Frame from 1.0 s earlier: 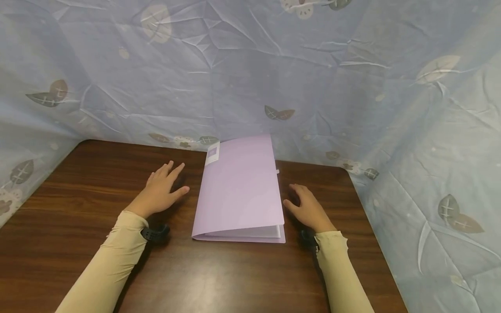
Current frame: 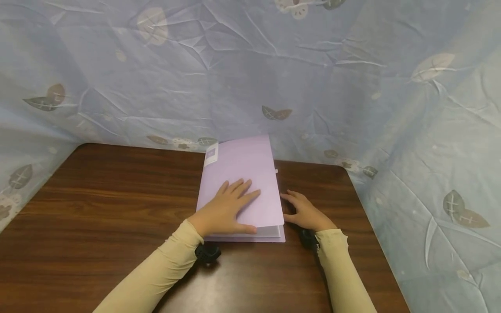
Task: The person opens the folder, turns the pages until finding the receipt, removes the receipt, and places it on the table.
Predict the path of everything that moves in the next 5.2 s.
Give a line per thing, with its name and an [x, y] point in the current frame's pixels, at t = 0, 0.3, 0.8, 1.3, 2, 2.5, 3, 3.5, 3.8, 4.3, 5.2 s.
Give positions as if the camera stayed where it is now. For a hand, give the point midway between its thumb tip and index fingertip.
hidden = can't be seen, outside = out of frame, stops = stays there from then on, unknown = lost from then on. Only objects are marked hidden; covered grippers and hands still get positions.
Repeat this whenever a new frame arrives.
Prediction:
lilac folder: [240, 189] [240, 189] [240, 190] [241, 190] [241, 189] [240, 187] [236, 187] [227, 191] [225, 194] [217, 194] [202, 194]
left hand: [257, 209] [265, 219] [264, 222] [265, 218] [267, 209] [261, 205] [246, 196] [225, 187] [211, 184] [169, 175] [129, 193]

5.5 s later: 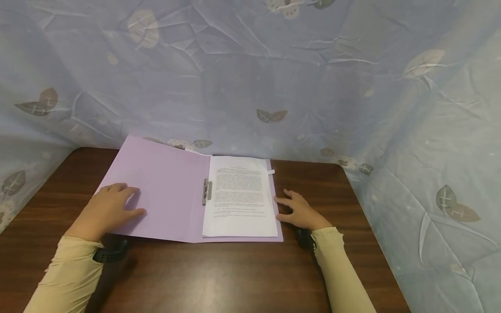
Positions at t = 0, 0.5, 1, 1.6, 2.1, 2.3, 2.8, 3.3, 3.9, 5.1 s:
lilac folder: [197, 195] [196, 196] [196, 197] [210, 202] [214, 204] stops
left hand: [141, 201] [173, 201] [179, 205] [190, 211] [193, 215] stops

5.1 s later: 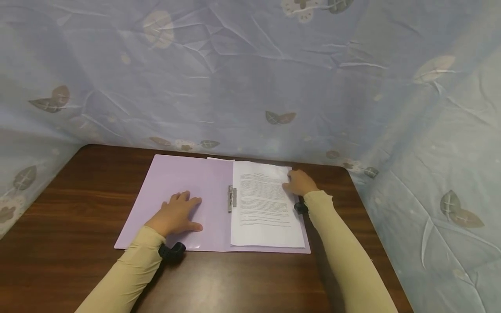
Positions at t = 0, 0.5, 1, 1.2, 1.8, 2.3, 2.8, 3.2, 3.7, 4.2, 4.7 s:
lilac folder: [222, 204] [222, 204] [222, 204] [222, 204] [225, 204] [233, 207] stops
white printed page: [265, 203] [265, 203] [266, 201] [266, 201] [270, 200] [278, 201] [265, 192] [243, 193] [220, 192] [214, 205] [214, 205]
right hand: [285, 180] [286, 180] [291, 194] [292, 197] [298, 199] [306, 196] [284, 175] [245, 170] [203, 183] [207, 201] [208, 213]

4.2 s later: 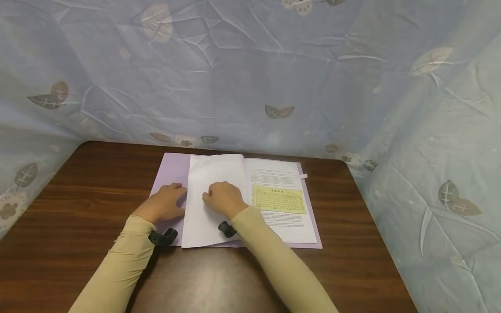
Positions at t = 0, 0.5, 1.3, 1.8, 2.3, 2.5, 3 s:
right hand: [208, 196] [209, 208] [269, 192] [294, 193] [296, 196] stops

